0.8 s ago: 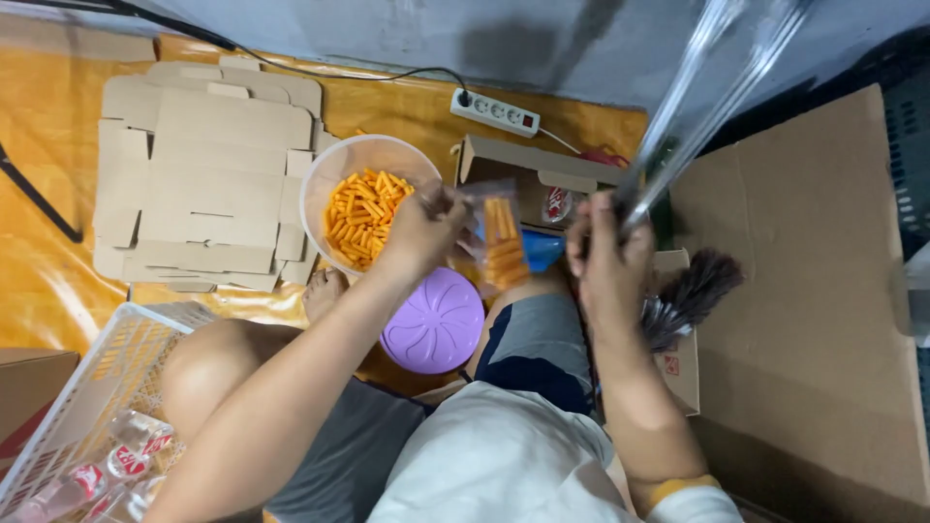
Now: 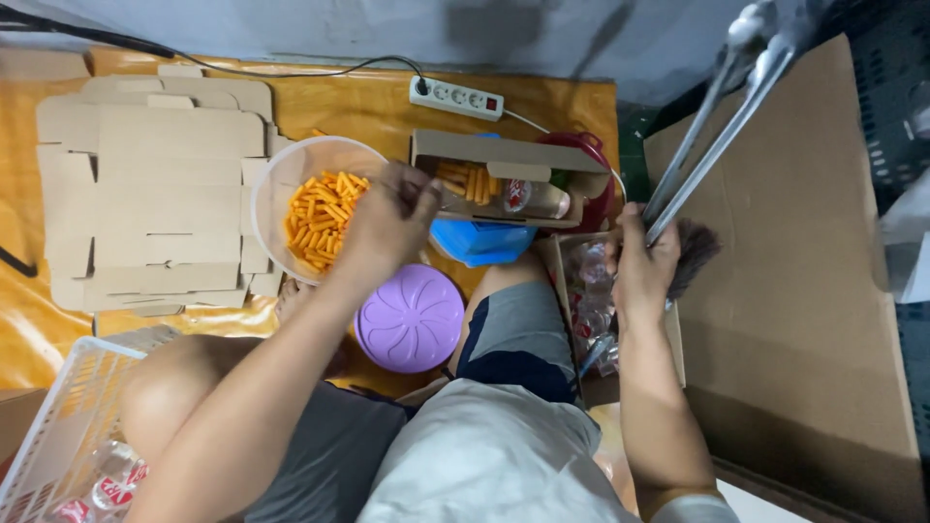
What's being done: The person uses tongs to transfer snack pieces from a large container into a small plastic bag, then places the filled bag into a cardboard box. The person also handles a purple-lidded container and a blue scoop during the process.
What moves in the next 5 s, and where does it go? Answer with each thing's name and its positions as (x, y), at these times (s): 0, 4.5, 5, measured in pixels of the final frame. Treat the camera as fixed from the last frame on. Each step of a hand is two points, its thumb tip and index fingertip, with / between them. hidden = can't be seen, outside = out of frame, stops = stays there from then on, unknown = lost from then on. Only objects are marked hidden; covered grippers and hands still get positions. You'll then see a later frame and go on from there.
metal tongs: (712, 128) (587, 292) (587, 292)
right hand: (635, 203)/(626, 218) (612, 424)/(612, 424) (661, 423)/(660, 414)

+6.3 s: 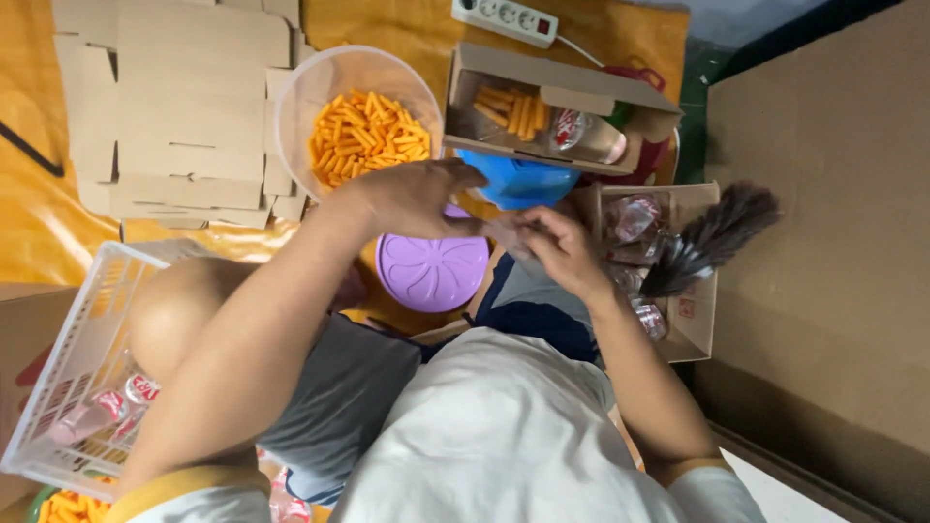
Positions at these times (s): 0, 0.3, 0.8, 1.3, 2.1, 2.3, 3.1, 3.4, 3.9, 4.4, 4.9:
small plastic bag of orange snacks: (511, 112) (511, 112) (511, 112) (511, 112) (511, 112) (511, 112) (511, 112) (511, 112) (446, 93) (285, 125) (260, 129)
clear zip bag: (504, 235) (443, 196) (303, 56) (273, 28) (262, 28) (268, 29) (288, 28) (287, 29) outside outside outside
round purple lid: (432, 261) (432, 261) (436, 265) (418, 277) (332, 144) (326, 140) (318, 181) stops
long open cardboard box: (552, 113) (552, 113) (552, 113) (552, 113) (552, 113) (552, 113) (552, 113) (551, 114) (484, 87) (316, 118) (295, 115)
left hand: (481, 226)/(486, 190) (421, 175)/(432, 167) (257, 36)/(243, 54) (221, 10)/(209, 45) (211, 12)/(205, 35) (220, 16)/(213, 38) (234, 13)/(233, 38) (240, 10)/(228, 40) outside/(107, 13) unknown
right hand: (522, 230)/(511, 219) (508, 185)/(480, 179) (465, 236)/(471, 208) (456, 239)/(457, 235) (417, 187)/(419, 198) (419, 176)/(418, 203) (621, 193)/(607, 202) (633, 165)/(631, 160) (580, 142)/(576, 136) (435, 144)/(432, 129) (467, 173)/(477, 150)

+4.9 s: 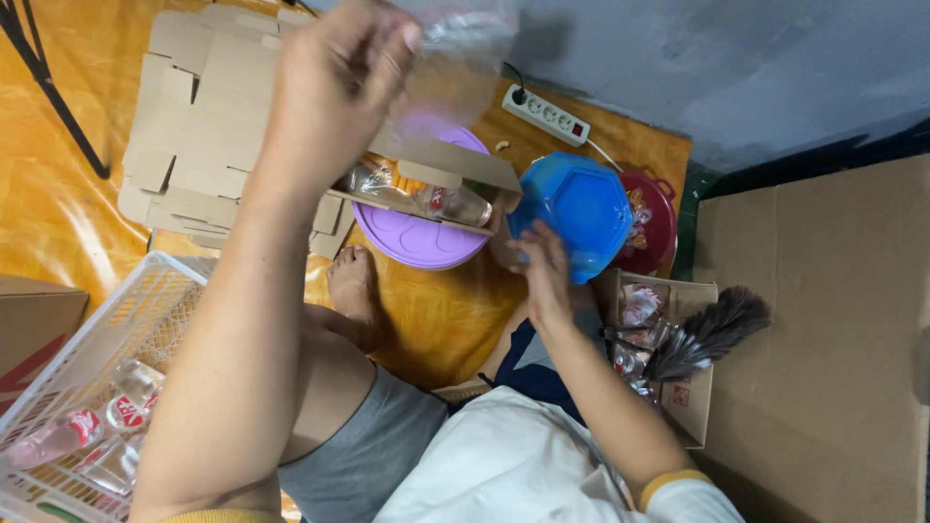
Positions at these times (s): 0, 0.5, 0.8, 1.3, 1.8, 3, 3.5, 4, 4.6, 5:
clear zip bag: (453, 70) (519, 207) (523, 208) (570, 165) (568, 162) (569, 190) (532, 141) (519, 135) (520, 146) (524, 155)
blue hexagonal lid: (573, 214) (573, 214) (573, 214) (573, 214) (573, 214) (573, 214) (583, 216) (628, 200) (669, 255) (649, 245)
left hand: (414, 32)/(402, 68) (523, 171)/(504, 172) (537, 168)/(509, 172) (582, 176)/(561, 173) (567, 177)/(561, 174) (541, 190)/(551, 174) (514, 105)/(517, 96) (495, 105)/(505, 95) (500, 112)/(507, 101) (510, 120)/(516, 110)
right hand: (524, 239)/(531, 220) (566, 181)/(547, 169) (547, 188)/(539, 190) (579, 173)/(584, 172) (569, 190)/(574, 184) (600, 197)/(621, 176) (610, 228)/(620, 232) (672, 215)/(661, 226) (707, 245)/(714, 277) (685, 274)/(703, 293)

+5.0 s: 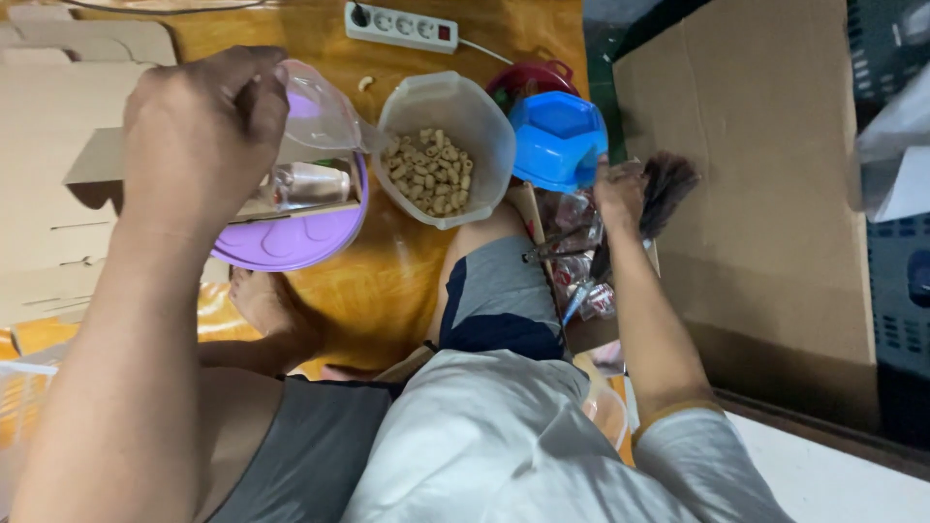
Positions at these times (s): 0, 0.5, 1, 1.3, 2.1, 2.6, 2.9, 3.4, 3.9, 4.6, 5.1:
metal tongs: (561, 247) (560, 250) (619, 268) (539, 203) (452, 173) (469, 181) (458, 179) (457, 172) (495, 167) (538, 179) (521, 180)
clear zip bag: (320, 110) (386, 139) (348, 102) (356, 98) (371, 100) (375, 105) (378, 107) (380, 111) (391, 111) (426, 117) (451, 137)
left hand: (273, 74)/(281, 56) (338, 113)/(355, 107) (297, 80)/(316, 62) (303, 69)/(317, 59) (329, 71)/(322, 90) (336, 73)/(328, 95) (336, 76)/(328, 100) (340, 78)/(330, 102) (351, 80)/(347, 104) (401, 97)/(397, 118) (421, 128)/(426, 136)
right hand: (604, 158)/(630, 170) (542, 240)/(547, 253) (625, 311)/(620, 283) (572, 249)/(575, 213) (487, 188)/(482, 183) (496, 196)/(501, 175) (489, 189)/(488, 176) (491, 184)/(490, 180) (530, 198)/(531, 171) (602, 250)/(604, 199) (562, 224)/(563, 179)

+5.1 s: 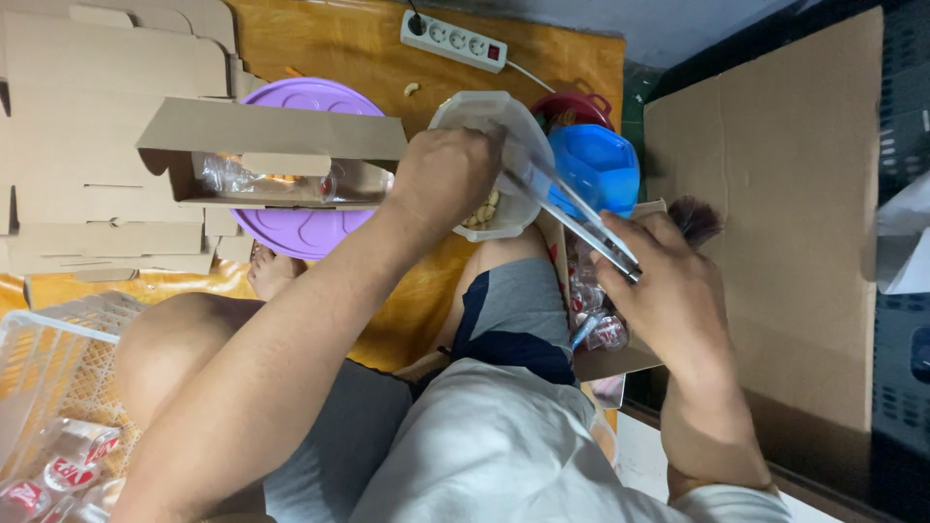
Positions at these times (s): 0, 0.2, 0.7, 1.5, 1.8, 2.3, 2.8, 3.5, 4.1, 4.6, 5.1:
metal tongs: (567, 208) (566, 199) (533, 184) (502, 186) (593, 175) (592, 211) (513, 205) (474, 186) (502, 185) (617, 202) (592, 197)
clear zip bag: (506, 157) (494, 142) (462, 103) (469, 118) (472, 121) (485, 128) (464, 100) (471, 122) (468, 124) (489, 139) (494, 141)
left hand: (479, 144)/(481, 152) (464, 141)/(464, 139) (425, 80)/(423, 96) (435, 91)/(429, 107) (439, 97)/(434, 111) (461, 106)/(454, 123) (432, 82)/(427, 102) (439, 99)/(434, 117) (441, 97)/(437, 111) (465, 114)/(461, 128) (475, 114)/(477, 129)
right hand: (605, 256)/(612, 213) (611, 262)/(618, 215) (566, 226)/(568, 191) (528, 211)/(527, 190) (627, 250)/(633, 211) (647, 283)/(657, 232) (540, 230)/(543, 222) (479, 202)/(496, 207) (528, 217)/(527, 200) (661, 279)/(672, 231) (642, 272)/(650, 227)

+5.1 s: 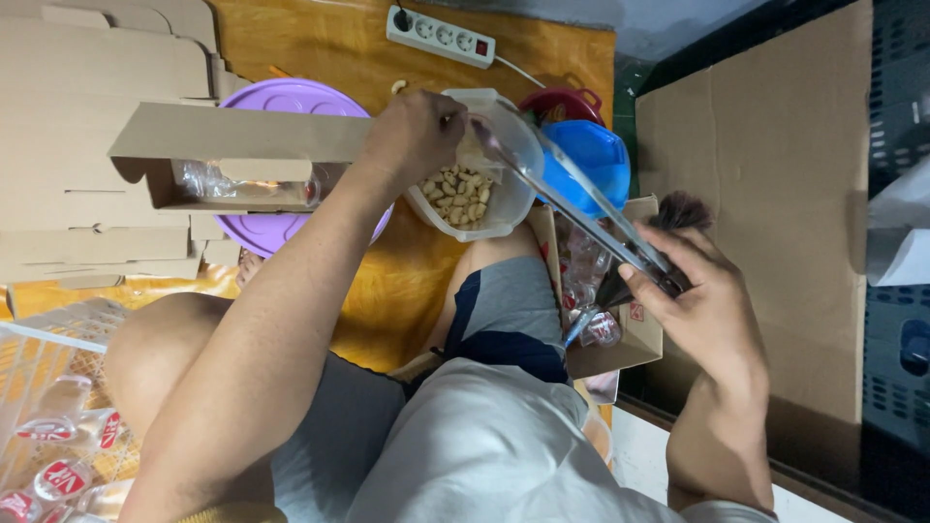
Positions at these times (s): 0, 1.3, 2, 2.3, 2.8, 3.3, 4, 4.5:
metal tongs: (578, 196) (498, 182) (479, 179) (478, 187) (470, 196) (467, 195) (521, 193) (500, 204)
clear zip bag: (480, 139) (465, 119) (468, 131) (469, 134) (469, 134) (469, 136) (461, 131) (462, 131)
left hand: (459, 113)/(462, 128) (433, 94)/(431, 116) (442, 103)/(448, 106) (442, 105)/(447, 105) (444, 105)/(443, 116) (444, 107)/(437, 124) (437, 103)/(432, 119) (438, 103)/(438, 114)
right hand: (630, 271)/(637, 225) (519, 205)/(500, 178) (497, 199)/(492, 170) (513, 207)/(499, 183) (503, 212)/(504, 199) (499, 211)/(502, 215) (548, 219)/(550, 197) (524, 219)/(530, 214)

